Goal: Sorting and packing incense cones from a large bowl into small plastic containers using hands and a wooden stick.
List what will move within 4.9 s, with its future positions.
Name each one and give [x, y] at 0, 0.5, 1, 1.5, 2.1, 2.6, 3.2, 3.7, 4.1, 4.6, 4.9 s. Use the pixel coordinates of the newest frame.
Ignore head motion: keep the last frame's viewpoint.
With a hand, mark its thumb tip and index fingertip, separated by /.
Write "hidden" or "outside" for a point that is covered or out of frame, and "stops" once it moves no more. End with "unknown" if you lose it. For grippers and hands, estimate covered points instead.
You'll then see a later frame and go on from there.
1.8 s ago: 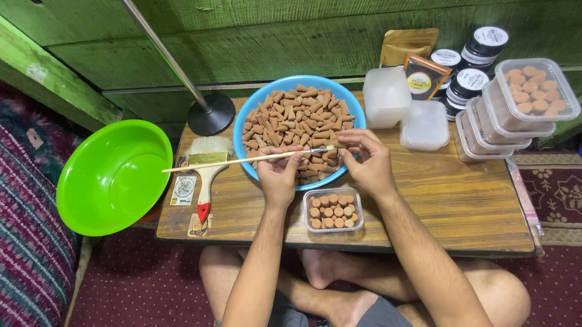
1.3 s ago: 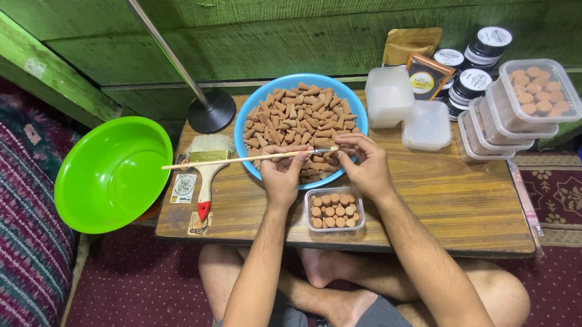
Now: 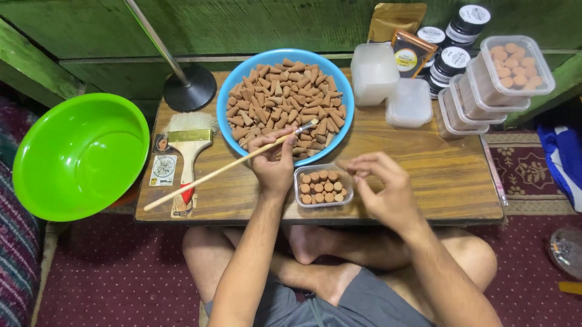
thin long wooden paintbrush: [232, 165] [233, 166] [234, 166] [235, 165] [234, 166] [235, 148] [246, 138] [266, 136] [275, 134] stops
brown incense cone: [343, 165] [343, 180] [347, 179] [345, 175] [343, 178] [345, 179] [343, 177] [343, 177] hidden hidden hidden
left hand: [292, 134]/[272, 138] [295, 139]/[277, 143] [297, 139]/[278, 143] [298, 140]/[280, 143] [298, 140]/[279, 143] [301, 136]/[282, 136] [304, 138]/[291, 129] [306, 157]/[304, 147] [333, 182]/[325, 170] [335, 187]/[323, 165] [333, 185]/[323, 166]
right hand: [357, 177]/[349, 167] [346, 188]/[339, 181] [347, 185]/[344, 176] [345, 177]/[340, 168] [347, 185]/[342, 182] [349, 187]/[343, 180] [329, 130]/[329, 128] [348, 137]/[348, 129] [352, 185]/[349, 175] [349, 180]/[344, 172] [348, 182]/[344, 173]

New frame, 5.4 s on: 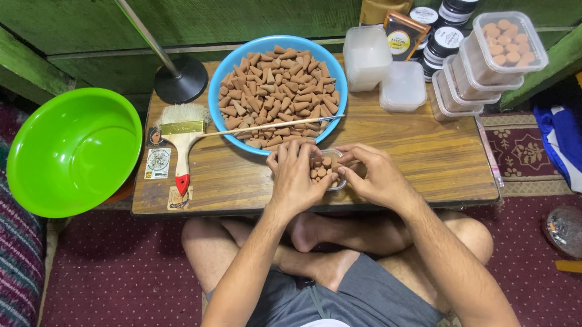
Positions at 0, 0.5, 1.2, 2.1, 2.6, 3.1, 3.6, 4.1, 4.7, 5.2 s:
left hand: [330, 177]/[319, 157] [329, 179]/[321, 167] [332, 177]/[326, 172] [327, 180]/[323, 171] [328, 180]/[323, 170] [324, 172]/[326, 166] [300, 154]/[307, 146] [295, 155]/[301, 146] [325, 172]/[326, 152] [328, 171]/[324, 154]
right hand: [344, 172]/[340, 165] [343, 168]/[342, 164] [342, 169]/[341, 162] [340, 171]/[342, 166] [337, 171]/[337, 168] [348, 165]/[342, 157] [344, 164]/[344, 148] [338, 161]/[351, 130] [339, 171]/[349, 135] [340, 172]/[348, 137]

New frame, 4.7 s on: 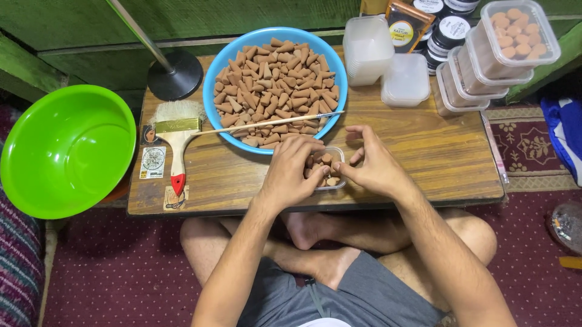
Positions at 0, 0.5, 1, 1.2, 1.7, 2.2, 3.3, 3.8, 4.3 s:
thin long wooden paintbrush: [266, 124] [266, 124] [266, 124] [266, 124] [260, 120] [246, 118] [227, 110] [217, 110] [199, 125]
brown incense cone: hidden hidden hidden hidden hidden hidden [300, 107] [303, 115] [319, 102]
left hand: [324, 170]/[325, 150] [327, 169]/[324, 152] [280, 145]/[289, 138] [261, 139]/[266, 130] [247, 117]/[247, 110] [249, 106]/[244, 102] [236, 114]/[235, 110] [266, 107]/[260, 94] [240, 101]/[243, 103]
right hand: [339, 168]/[349, 131] [340, 169]/[348, 132] [343, 164]/[352, 129] [344, 161]/[353, 126] [350, 123]/[354, 94] [300, 79]/[298, 70] [308, 108]/[303, 101] [307, 115]/[301, 109] [322, 100]/[324, 79]

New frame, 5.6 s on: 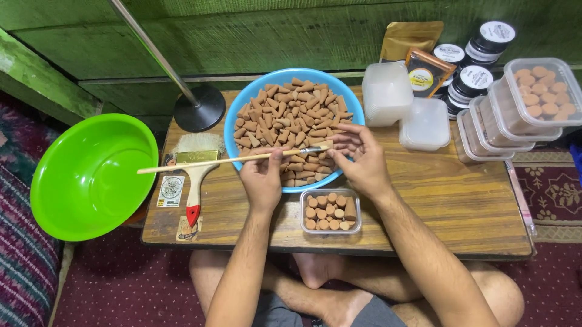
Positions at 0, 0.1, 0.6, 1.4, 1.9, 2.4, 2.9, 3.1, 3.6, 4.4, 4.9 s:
left hand: [278, 149]/[278, 151] [270, 146]/[271, 148] [270, 148]/[271, 149] [280, 150]/[281, 153] [281, 150]/[280, 151] [274, 147]/[275, 149] [266, 143]/[268, 153] [265, 141]/[267, 152] [271, 145]/[271, 154] [272, 146]/[272, 152] [277, 147]/[275, 152]
right hand: [331, 151]/[342, 122] [335, 148]/[344, 123] [337, 148]/[340, 127] [328, 154]/[330, 136] [331, 151]/[329, 139] [327, 152]/[329, 137] [328, 154]/[331, 139] [331, 149]/[334, 134] [324, 157]/[327, 140] stops

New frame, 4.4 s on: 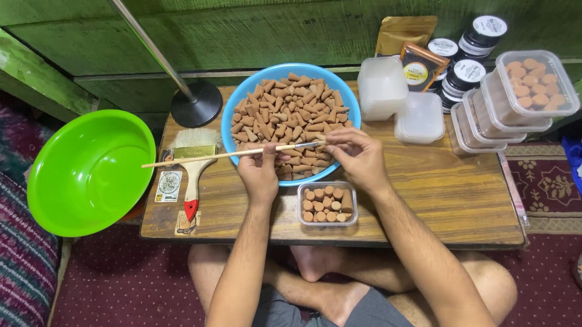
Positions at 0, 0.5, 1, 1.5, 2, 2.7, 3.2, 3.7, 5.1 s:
right hand: [327, 147]/[328, 135] [324, 148]/[326, 134] [323, 151]/[325, 132] [330, 145]/[331, 131] [333, 144]/[334, 134] [337, 144]/[338, 134] [332, 147]/[333, 136] [330, 151]/[344, 120] [331, 145]/[331, 138]

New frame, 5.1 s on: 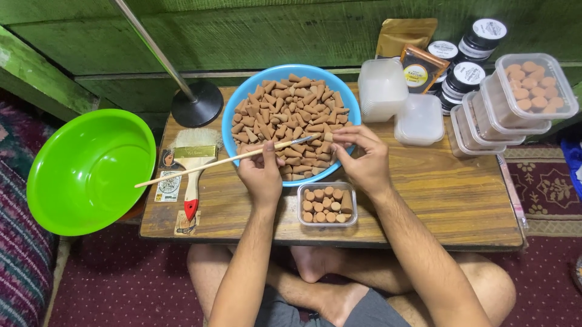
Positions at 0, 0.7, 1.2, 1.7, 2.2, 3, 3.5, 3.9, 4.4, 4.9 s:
thin long wooden paintbrush: [227, 161] [229, 161] [234, 158] [229, 158] [231, 151] [231, 154] [231, 156] [234, 154] stops
brown incense cone: [330, 137] [332, 134] [333, 137] [331, 139] [328, 141] [325, 142] [326, 145] [324, 149] [324, 151] [327, 142]
left hand: [267, 140]/[270, 147] [270, 144]/[270, 148] [272, 143]/[273, 148] [267, 139]/[269, 148] [273, 139]/[276, 148] [265, 142]/[269, 150] [267, 143]/[271, 152] [276, 146]/[277, 153] [287, 150]/[285, 154] [265, 144]/[272, 151]
right hand: [332, 144]/[332, 137] [336, 140]/[337, 129] [339, 140]/[338, 141] [337, 140]/[335, 143] [335, 141]/[333, 146] [333, 143]/[331, 140] [335, 150]/[335, 141] [325, 155]/[328, 147] [320, 156]/[327, 151] [324, 148]/[324, 139]

